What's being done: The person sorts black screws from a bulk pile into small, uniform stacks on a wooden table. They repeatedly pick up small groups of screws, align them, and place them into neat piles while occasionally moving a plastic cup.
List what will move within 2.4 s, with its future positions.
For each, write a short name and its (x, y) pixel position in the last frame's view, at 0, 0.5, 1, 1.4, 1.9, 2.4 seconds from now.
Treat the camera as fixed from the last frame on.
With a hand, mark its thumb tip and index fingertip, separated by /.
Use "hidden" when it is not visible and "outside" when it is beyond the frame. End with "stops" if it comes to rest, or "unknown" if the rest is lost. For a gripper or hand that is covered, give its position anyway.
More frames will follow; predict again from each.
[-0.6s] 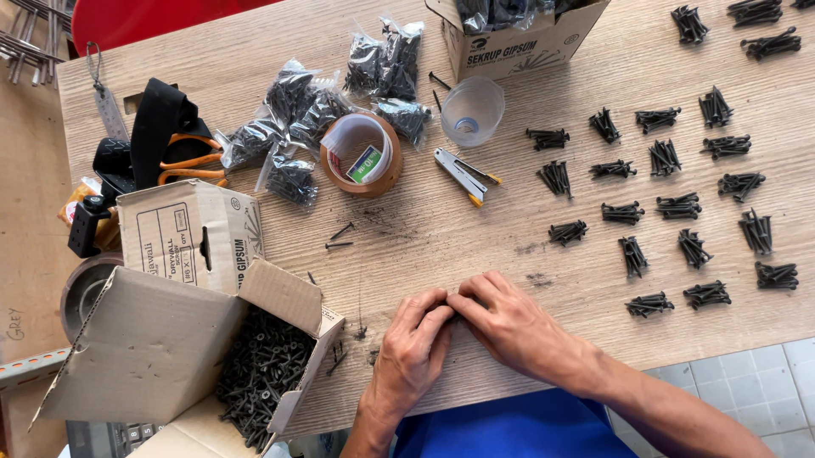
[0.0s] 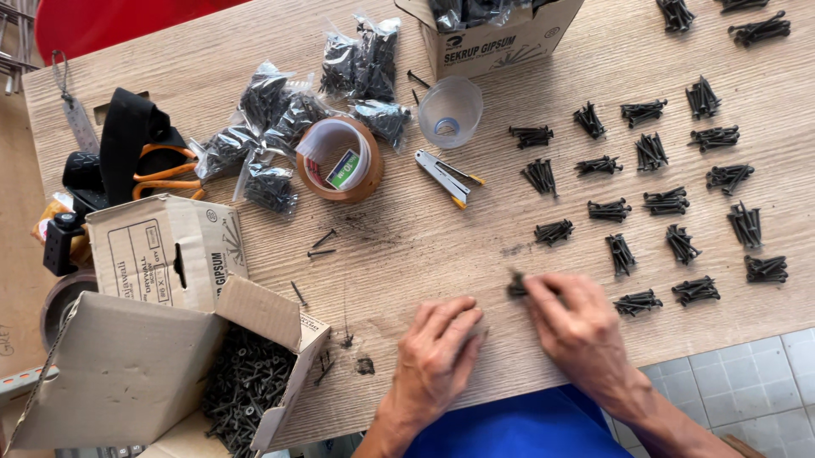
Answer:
small bunch of black screws: (517, 286) (564, 272) stops
left hand: (482, 330)/(479, 312) (545, 322)/(557, 291) (537, 322)/(545, 293) (383, 309)/(378, 282) (390, 420)/(384, 413) (303, 418)/(293, 413)
right hand: (528, 298)/(527, 276) (564, 292)/(574, 267) (559, 297)/(577, 267) (415, 297)/(408, 284) (325, 269)/(310, 272) (431, 274)/(399, 258)

